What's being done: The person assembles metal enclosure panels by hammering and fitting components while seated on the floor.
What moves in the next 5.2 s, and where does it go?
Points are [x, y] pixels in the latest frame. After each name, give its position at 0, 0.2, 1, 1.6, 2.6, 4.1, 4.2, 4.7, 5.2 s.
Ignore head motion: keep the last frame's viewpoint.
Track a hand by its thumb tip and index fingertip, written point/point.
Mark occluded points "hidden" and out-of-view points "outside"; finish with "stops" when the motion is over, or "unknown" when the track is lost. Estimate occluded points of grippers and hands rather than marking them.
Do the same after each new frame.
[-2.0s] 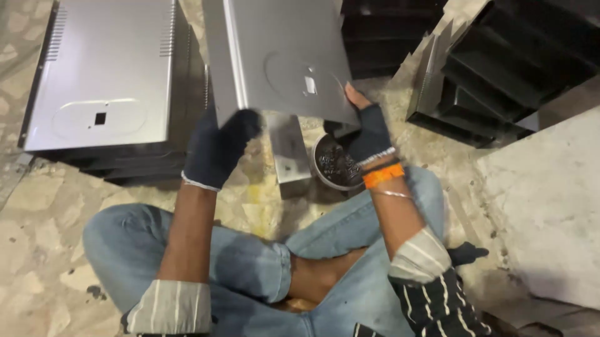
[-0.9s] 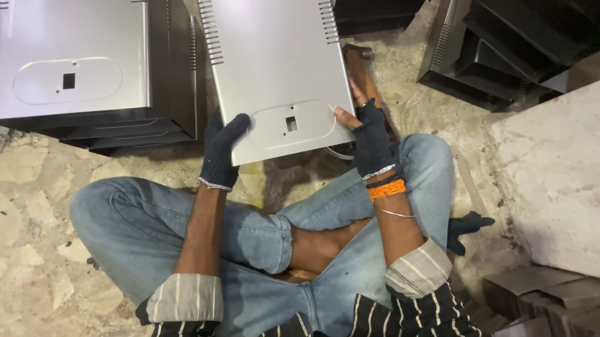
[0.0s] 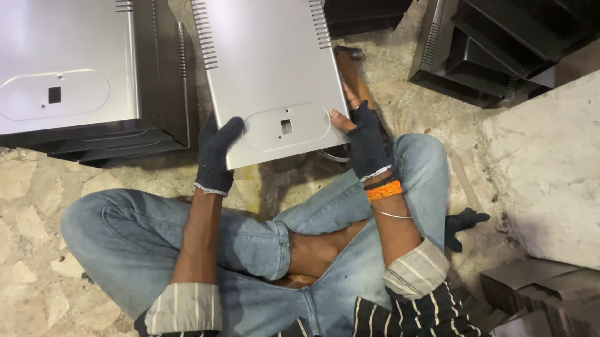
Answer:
silver vented metal enclosure panel: [269, 66] [266, 67] [271, 72] [273, 77] [269, 79] [273, 81] [268, 80] [272, 82] [273, 82]
wooden-handled hammer: [356, 84] [356, 84] [356, 84] [365, 92] [319, 147] [314, 181] [316, 164] [323, 155] [343, 135]
right hand: [331, 115]/[339, 84] [329, 114]/[338, 82] [333, 116]/[342, 89] [370, 104]/[384, 86] [313, 171]/[330, 145] [314, 190]/[325, 174] [312, 186]/[332, 174] [334, 173]/[352, 137] [347, 168]/[363, 142]

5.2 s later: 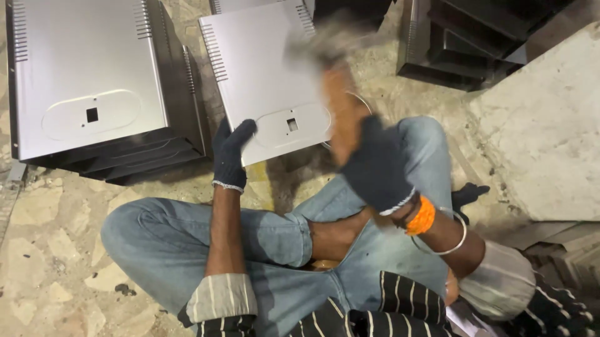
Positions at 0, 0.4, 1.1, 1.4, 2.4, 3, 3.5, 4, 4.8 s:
silver vented metal enclosure panel: [271, 77] [269, 77] [268, 81] [278, 56] [98, 39] [88, 60] [69, 74] stops
wooden-handled hammer: [345, 114] [357, 88] [337, 77] stops
left hand: [249, 123]/[244, 112] [247, 124]/[241, 112] [245, 123]/[242, 114] [241, 116]/[219, 87] [152, 88]/[133, 66] [139, 96]/[127, 85] [189, 104]/[172, 91] [299, 163]/[254, 103] [295, 163]/[249, 108]
right hand: [353, 145]/[365, 118] [339, 81]/[360, 69] [339, 88]/[342, 86] [342, 90]/[334, 88] [134, 46]/[136, 34] [185, 51]/[182, 37] [319, 121]/[320, 114] [321, 121]/[317, 108] [327, 121]/[324, 120]

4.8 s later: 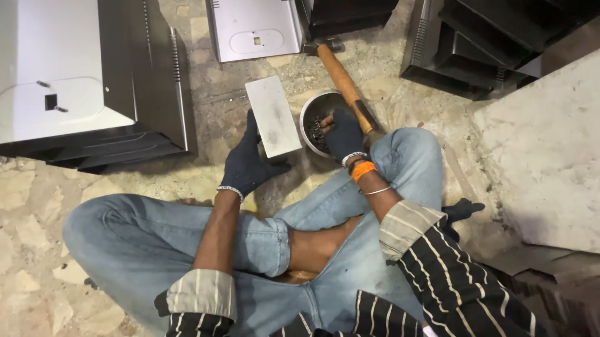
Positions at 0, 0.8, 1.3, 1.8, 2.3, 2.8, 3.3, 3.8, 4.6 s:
silver vented metal enclosure panel: [255, 21] [255, 21] [255, 21] [255, 21] [255, 21] [255, 21] [255, 21] outside outside
small metal screw: hidden hidden [289, 127] [280, 142] stops
left hand: [289, 170]/[245, 108] [290, 169]/[250, 114] [289, 174]/[252, 117] [287, 173]/[251, 116] [262, 159]/[251, 116] [256, 143]/[243, 110] [235, 62]/[216, 51] [221, 42]/[222, 51] [196, 18]/[201, 42]
right hand: [328, 127]/[324, 126] [327, 122]/[327, 120] [289, 131]/[288, 127] [276, 146]/[275, 128] [295, 123]/[286, 115] [290, 121]/[282, 97] [303, 68]/[306, 69] [305, 61]/[307, 56] [225, 64]/[224, 43]

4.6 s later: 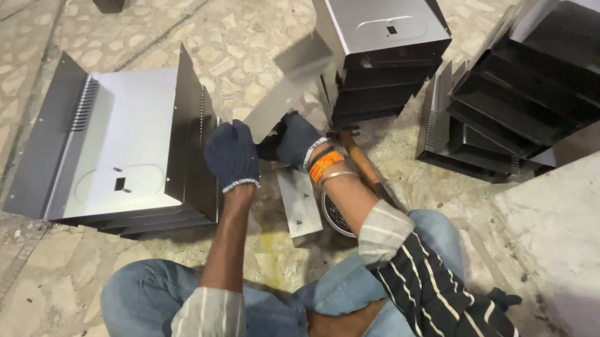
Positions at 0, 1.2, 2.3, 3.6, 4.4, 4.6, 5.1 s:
silver vented metal enclosure panel: [284, 92] [282, 136] [285, 166] [284, 166] [286, 162] [286, 165] [284, 169]
left hand: [238, 121]/[239, 137] [240, 191]/[249, 186] [252, 222]/[249, 205] [253, 223]/[251, 207] [254, 216]/[251, 203] [254, 220]/[252, 206] [253, 221]/[252, 209]
right hand: [257, 151]/[257, 133] [344, 181]/[340, 147] [341, 209]/[345, 177] [342, 211]/[350, 177] stops

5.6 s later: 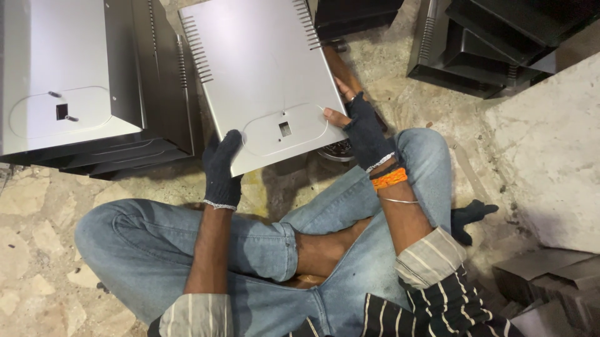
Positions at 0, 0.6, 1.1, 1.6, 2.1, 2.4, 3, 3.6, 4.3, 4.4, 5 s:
silver vented metal enclosure panel: [261, 77] [262, 76] [264, 77] [270, 78] [265, 80] [262, 77] [261, 80] [264, 82] [263, 88] [266, 87] [268, 92]
wooden-handled hammer: [342, 74] [342, 74] [342, 74] [342, 74] [344, 84] [363, 76] [310, 180] [310, 187] [312, 170] [315, 166] [381, 126]
right hand: [323, 112]/[334, 79] [325, 113]/[336, 79] [325, 113]/[335, 80] [323, 118]/[333, 88] [350, 89]/[353, 80] [360, 112]/[374, 89] [306, 191]/[323, 168] [309, 198]/[317, 184] [301, 188]/[325, 171] [303, 184]/[325, 171] [347, 145]/[368, 131]

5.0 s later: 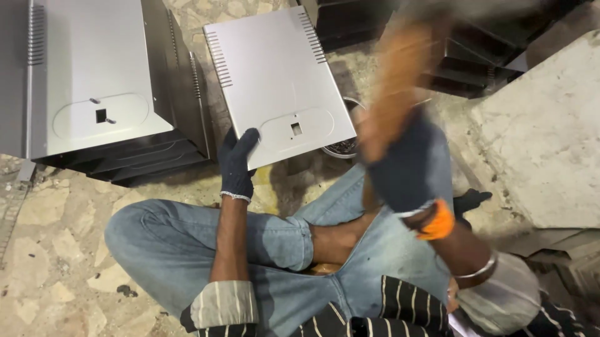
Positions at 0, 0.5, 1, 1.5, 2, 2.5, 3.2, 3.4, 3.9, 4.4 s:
silver vented metal enclosure panel: [277, 84] [275, 83] [273, 82] [273, 83] [270, 46] outside [68, 49] stops
wooden-handled hammer: [394, 98] [415, 68] [361, 88] [345, 86] [339, 80] stops
left hand: [253, 132]/[249, 122] [250, 132]/[247, 120] [247, 131]/[244, 121] [245, 131]/[243, 122] [260, 140]/[240, 111] [102, 62]/[100, 46] [40, 108]/[47, 94] [188, 132]/[178, 126] [297, 159]/[256, 108] [291, 157]/[259, 109]
right hand: [363, 120]/[379, 108] [373, 88]/[390, 85] [347, 91]/[366, 87] [346, 97]/[355, 90] [342, 94]/[330, 94] [168, 25]/[177, 5] [148, 57]/[167, 45] [266, 72]/[267, 68] [294, 157]/[295, 140] [314, 138]/[310, 123]

